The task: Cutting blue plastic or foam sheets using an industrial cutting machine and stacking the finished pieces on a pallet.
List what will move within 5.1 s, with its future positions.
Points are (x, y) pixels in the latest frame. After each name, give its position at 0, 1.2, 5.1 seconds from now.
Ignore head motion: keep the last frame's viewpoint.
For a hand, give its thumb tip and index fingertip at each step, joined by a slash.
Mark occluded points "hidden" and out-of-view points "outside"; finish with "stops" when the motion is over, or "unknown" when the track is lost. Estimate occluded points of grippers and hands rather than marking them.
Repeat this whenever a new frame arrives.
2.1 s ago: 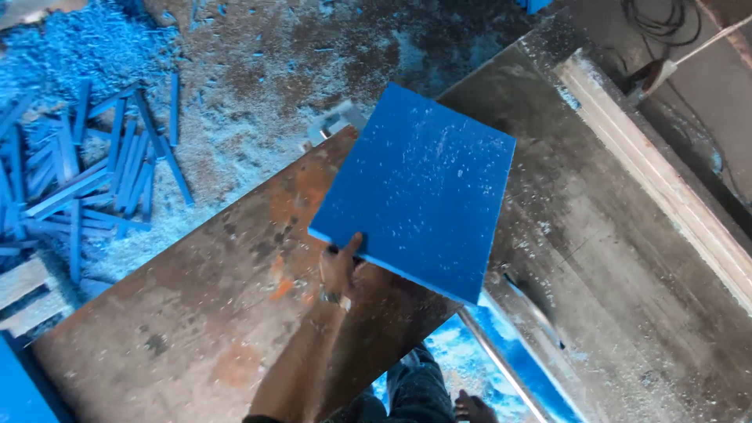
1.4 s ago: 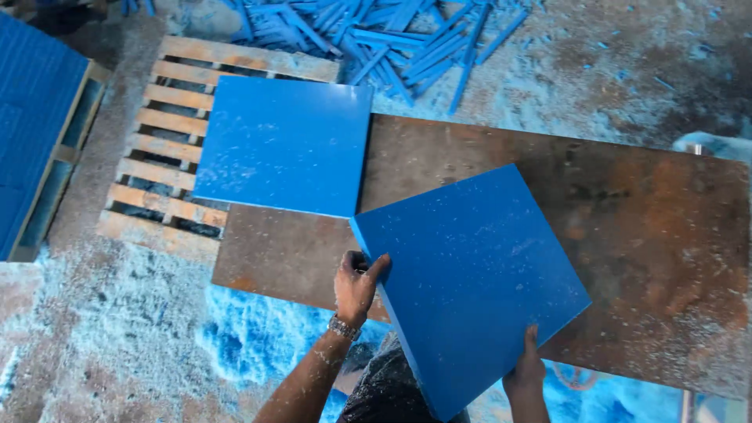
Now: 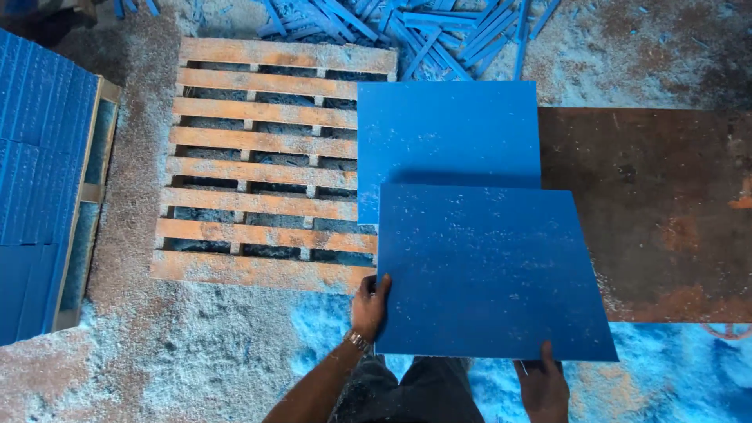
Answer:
square blue plastic sheet: (488, 270) (443, 142) outside
left hand: (387, 279)/(378, 281) (351, 152)/(346, 154) outside
right hand: (552, 349)/(545, 340) (479, 207)/(463, 224) outside

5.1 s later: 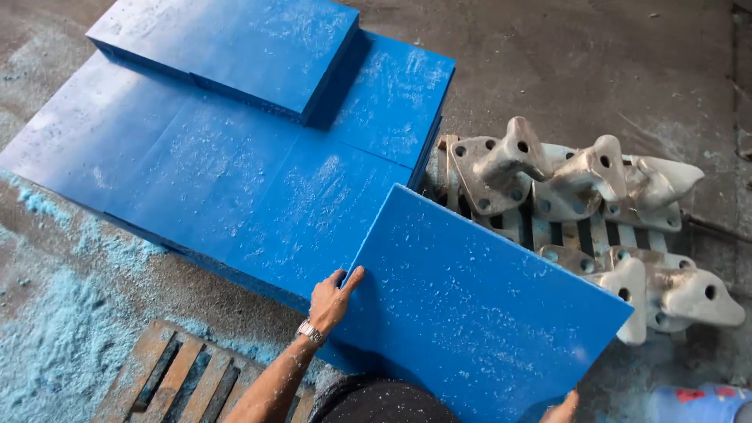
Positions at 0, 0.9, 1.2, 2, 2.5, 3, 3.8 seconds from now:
square blue plastic sheet: (470, 315) (454, 23) outside (244, 80) (374, 31) (335, 32) outside
left hand: (362, 275)/(352, 292) (379, 126)/(393, 153) (361, 58)/(378, 76) (315, 94)/(324, 113) (329, 157)/(337, 121) (336, 94)/(316, 86) (343, 84)/(322, 79)
right hand: (559, 394)/(567, 379) (519, 65)/(520, 93) outside (204, 101)/(210, 101) (457, 140)/(460, 161) (346, 32)/(354, 36) (328, 15)/(342, 19)

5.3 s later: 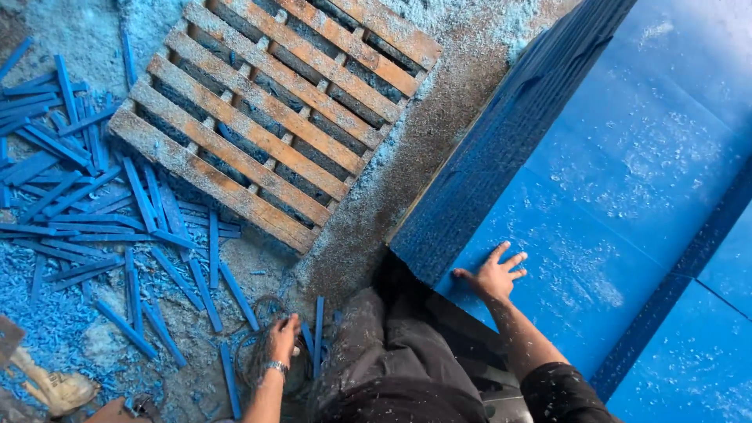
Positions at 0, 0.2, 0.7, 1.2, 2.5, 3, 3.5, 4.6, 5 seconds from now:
left hand: (295, 312)/(296, 317) (289, 335)/(296, 342) (227, 276)/(235, 283) (108, 183)/(115, 181) outside outside outside outside outside
right hand: (455, 268)/(507, 241) (461, 252)/(510, 222) (463, 206)/(475, 217) (47, 172)/(25, 156) unknown

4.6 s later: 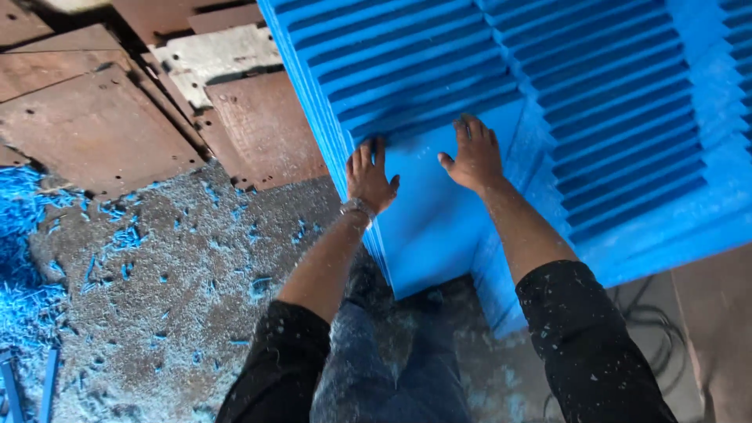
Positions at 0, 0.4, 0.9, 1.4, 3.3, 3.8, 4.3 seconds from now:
long rectangular blue plastic sheet: (432, 202) (433, 200) (437, 224) (454, 313) outside outside outside
left hand: (396, 181)/(380, 145) (387, 178)/(370, 140) (388, 224)/(372, 195) (406, 371)/(381, 331) outside outside outside
right hand: (441, 163)/(455, 127) (439, 159)/(444, 115) (447, 198)/(450, 165) (523, 293)/(534, 280) (237, 396)/(264, 364) outside outside

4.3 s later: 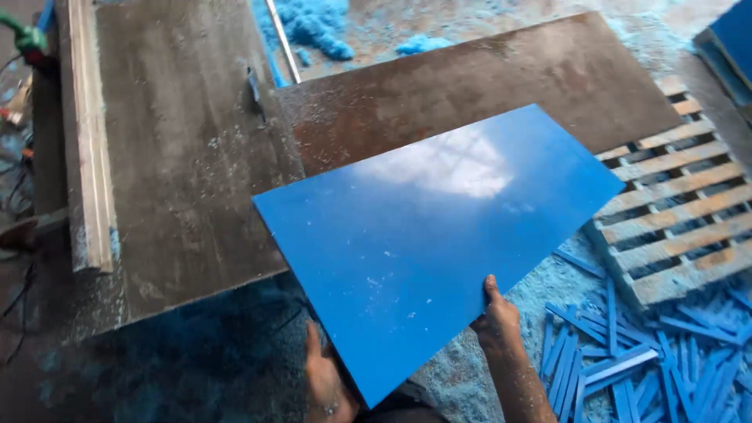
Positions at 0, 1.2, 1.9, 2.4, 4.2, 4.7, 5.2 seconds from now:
long rectangular blue plastic sheet: (432, 229) (446, 88) (417, 76) (408, 80) outside stops
left hand: (306, 326)/(355, 315) (386, 111)/(377, 110) (530, 89)/(506, 71) (525, 83)/(508, 72) outside outside outside
right hand: (494, 279)/(483, 296) (512, 214)/(509, 225) (636, 186)/(629, 198) (743, 162)/(733, 178) unknown

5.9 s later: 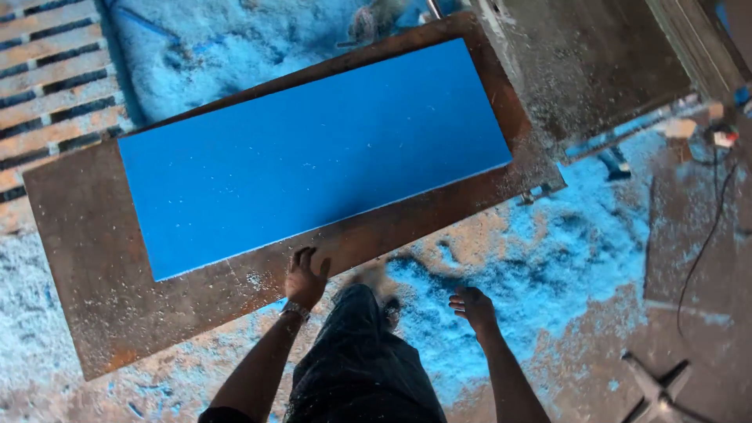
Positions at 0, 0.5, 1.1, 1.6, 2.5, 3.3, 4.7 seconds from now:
long rectangular blue plastic sheet: (320, 159) (388, 101) (380, 138) (398, 152) (514, 84) (473, 83) (506, 63)
left hand: (330, 260)/(315, 250) (258, 154)/(232, 147) (237, 176)/(201, 185) (268, 191)/(234, 205) (417, 143)/(389, 145) (455, 125)/(440, 125) (372, 98)/(358, 109)
right hand: (460, 289)/(458, 289) (492, 141)/(489, 169) (505, 160)/(502, 187) (537, 167)/(537, 184) (654, 27)/(652, 43) (673, 98)/(684, 114) (623, 73)/(613, 92)

